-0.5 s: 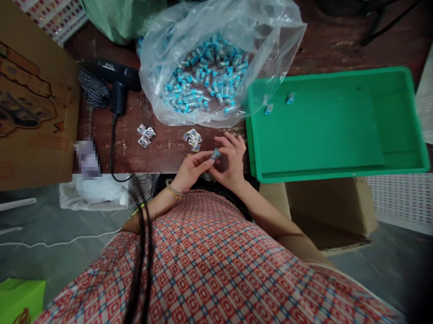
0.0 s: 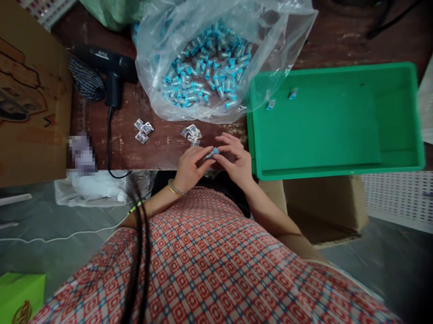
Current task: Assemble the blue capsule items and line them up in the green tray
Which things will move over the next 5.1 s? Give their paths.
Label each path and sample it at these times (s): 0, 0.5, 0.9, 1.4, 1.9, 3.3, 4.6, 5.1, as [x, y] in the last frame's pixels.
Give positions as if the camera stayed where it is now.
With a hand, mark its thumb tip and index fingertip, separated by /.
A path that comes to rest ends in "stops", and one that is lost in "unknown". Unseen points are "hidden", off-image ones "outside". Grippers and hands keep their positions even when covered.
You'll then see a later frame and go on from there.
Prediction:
left hand: [216, 160]/[216, 150] [211, 156]/[215, 157] [213, 157]/[216, 159] [218, 160]/[222, 157] [218, 161]/[220, 157] [215, 158]/[219, 163] [218, 163]/[217, 156] [215, 159]/[218, 158]
right hand: [215, 155]/[214, 152] [212, 161]/[211, 155] [204, 169]/[206, 157] [206, 167]/[213, 154] [203, 171]/[210, 159] [203, 169]/[211, 159] [223, 145]/[219, 155] [210, 163]/[208, 159]

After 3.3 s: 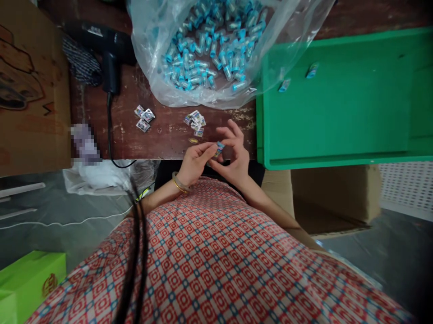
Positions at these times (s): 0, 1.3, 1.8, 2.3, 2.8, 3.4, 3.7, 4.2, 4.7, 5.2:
blue-capped clear capsule: [219, 148] [219, 145] [215, 146] [218, 146] [218, 148] [214, 151] [214, 145] [215, 144] [216, 143] [215, 139]
left hand: [219, 145]/[223, 151] [222, 151]/[221, 144] [219, 147]/[222, 145] [223, 151]/[223, 139] [220, 150]/[222, 143] [220, 147]/[223, 149] [218, 146]/[220, 146] [216, 144]/[221, 145] [218, 147]/[220, 143] [216, 142]/[220, 139]
right hand: [206, 158]/[214, 147] [227, 132]/[223, 142] [213, 151]/[212, 147] [219, 147]/[218, 148] [225, 135]/[223, 147] [212, 153]/[211, 151] [215, 146]/[214, 147] [205, 157]/[211, 132] [215, 149]/[214, 144] [207, 158]/[216, 128]

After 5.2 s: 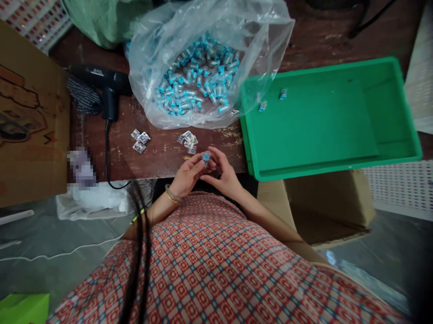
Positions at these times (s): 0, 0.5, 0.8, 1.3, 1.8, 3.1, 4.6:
blue-capped clear capsule: [206, 159] [208, 159] [208, 159] [224, 150] hidden [289, 100] [289, 100]
blue-capped clear capsule: hidden hidden hidden hidden hidden [212, 96] [201, 151]
left hand: [208, 161]/[211, 157] [212, 163]/[212, 157] [212, 163]/[212, 158] [216, 170]/[207, 157] [186, 165]/[185, 161] [185, 148]/[180, 150] [192, 152]/[194, 155]
right hand: [201, 175]/[207, 148] [203, 173]/[213, 145] [203, 173]/[208, 151] [226, 148]/[223, 143] [251, 100]/[258, 86] [212, 98]/[209, 92] [194, 152]/[196, 154]

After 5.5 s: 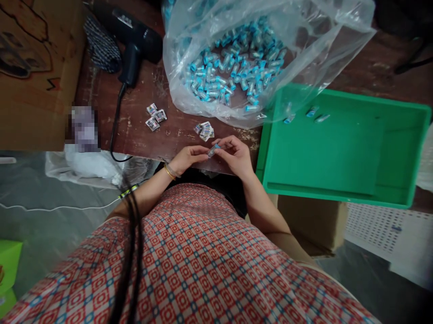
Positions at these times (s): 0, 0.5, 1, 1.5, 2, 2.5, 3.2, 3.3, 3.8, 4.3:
blue-capped clear capsule: [214, 149] [208, 161] [214, 159] [326, 136] hidden hidden hidden hidden hidden hidden
left hand: [211, 158]/[210, 155] [210, 160]/[212, 159] [213, 157]/[217, 150] [195, 146]/[200, 146] [195, 147]/[197, 146] [193, 149]/[194, 147] [208, 150]/[203, 147] [206, 149]/[202, 146] [211, 151]/[206, 148] [210, 151]/[205, 147]
right hand: [213, 150]/[218, 147] [202, 165]/[206, 162] [209, 164]/[211, 157] [341, 118]/[331, 124] unknown

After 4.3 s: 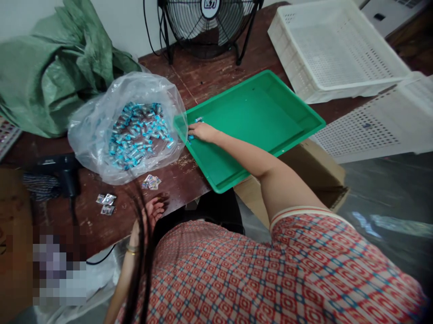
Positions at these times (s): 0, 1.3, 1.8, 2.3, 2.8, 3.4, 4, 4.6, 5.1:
left hand: [157, 204]/[158, 199] [157, 203]/[159, 198] [155, 203]/[157, 200] [156, 206]/[158, 202] [156, 206]/[159, 200] [152, 207]/[157, 202] [151, 185]/[149, 189] [145, 195]/[147, 200] [148, 199]/[147, 202]
right hand: [191, 135]/[188, 137] [188, 125]/[188, 124] [186, 136]/[189, 132] [201, 119]/[196, 115] [206, 119]/[206, 117] [206, 127]/[206, 121] [164, 183]/[161, 178] [141, 189]/[148, 189] unknown

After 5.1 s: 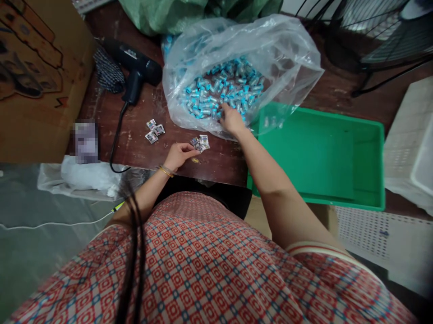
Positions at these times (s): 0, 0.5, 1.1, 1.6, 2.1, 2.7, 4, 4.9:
blue-capped clear capsule: hidden [212, 145] [210, 164] [221, 159] [255, 143] [288, 126] stops
small printed label sleeve: [200, 149] [207, 153] [207, 165] hidden hidden [288, 126] stops
small printed label sleeve: [194, 141] [194, 141] [194, 141] [194, 141] [194, 141] [194, 139] [201, 149] [210, 156]
left hand: [202, 152]/[194, 154] [209, 160]/[200, 160] [209, 163]/[209, 165] [217, 159]/[214, 154] [207, 153]/[206, 154] [192, 140]/[191, 140] [205, 153]/[201, 154] [210, 161]/[205, 162]

